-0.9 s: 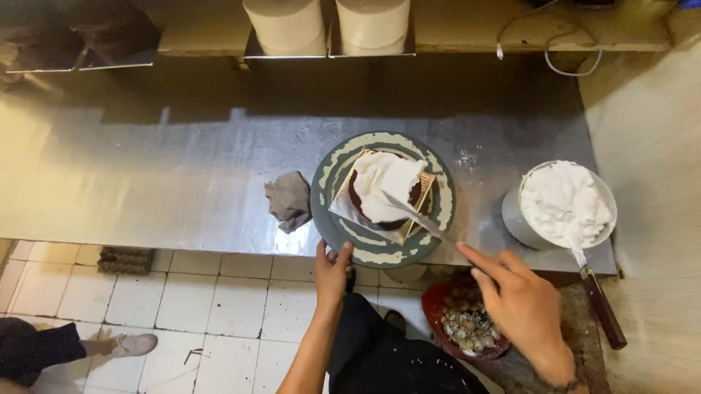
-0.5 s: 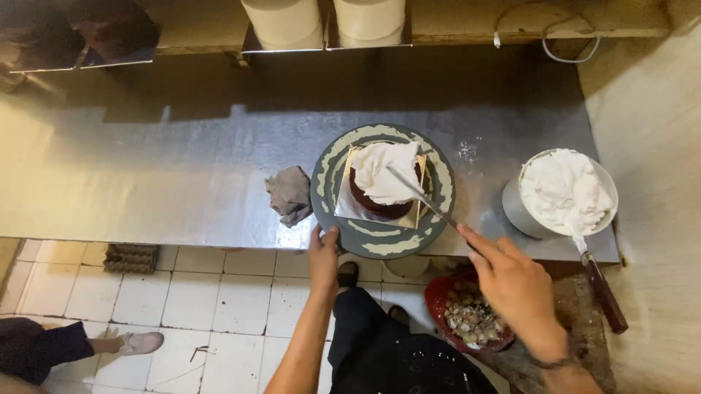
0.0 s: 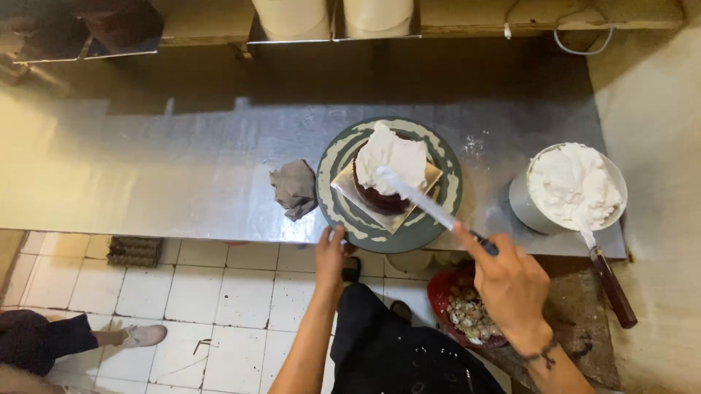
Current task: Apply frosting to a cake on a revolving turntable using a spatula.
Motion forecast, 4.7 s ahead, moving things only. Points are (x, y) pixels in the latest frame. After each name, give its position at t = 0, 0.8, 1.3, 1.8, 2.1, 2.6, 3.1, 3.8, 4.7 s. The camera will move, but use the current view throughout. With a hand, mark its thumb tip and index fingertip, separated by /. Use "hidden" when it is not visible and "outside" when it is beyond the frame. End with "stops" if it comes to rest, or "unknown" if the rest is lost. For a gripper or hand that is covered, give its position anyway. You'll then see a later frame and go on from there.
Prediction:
long metal icing spatula: (440, 214) (441, 216) (435, 229) (432, 223) (442, 219) (439, 224) (440, 224) (448, 222) (448, 226)
left hand: (341, 228)/(343, 226) (334, 226)/(331, 216) (335, 227)/(335, 218) (357, 239)/(352, 232) (342, 223)/(341, 215) (354, 230)/(357, 227) (371, 242)/(373, 238) (359, 234)/(362, 233) (386, 247)/(392, 254)
right hand: (475, 256)/(458, 227) (477, 260)/(465, 227) (475, 267)/(457, 235) (464, 265)/(455, 235) (474, 266)/(455, 233) (471, 266)/(459, 240) (473, 269)/(466, 239) (484, 264)/(476, 235) (468, 273)/(462, 241)

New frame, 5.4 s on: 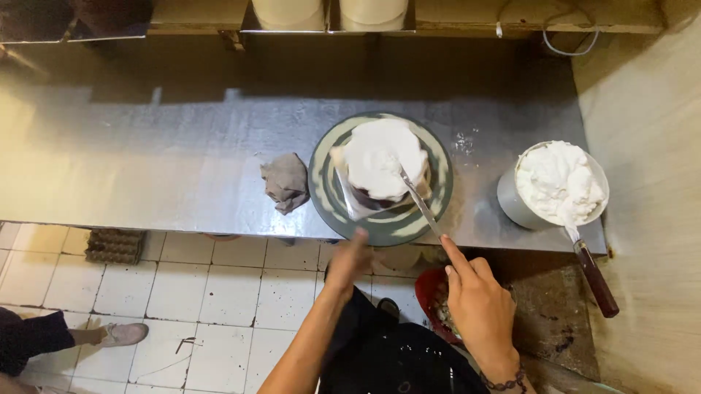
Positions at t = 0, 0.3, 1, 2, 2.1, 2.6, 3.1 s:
long metal icing spatula: (432, 221) (430, 220) (422, 217) (399, 233) (394, 235) (564, 268) (503, 341)
left hand: (366, 235)/(370, 252) (370, 240)/(375, 247) (369, 245)/(371, 253) (360, 248)/(358, 233) (345, 245)/(344, 223) (405, 281)/(413, 274) (632, 274)/(677, 269)
right hand: (448, 269)/(445, 237) (446, 268)/(443, 236) (438, 266)/(435, 234) (420, 271)/(417, 240) (424, 276)/(418, 248) (545, 316)/(567, 286) (514, 387)/(514, 385)

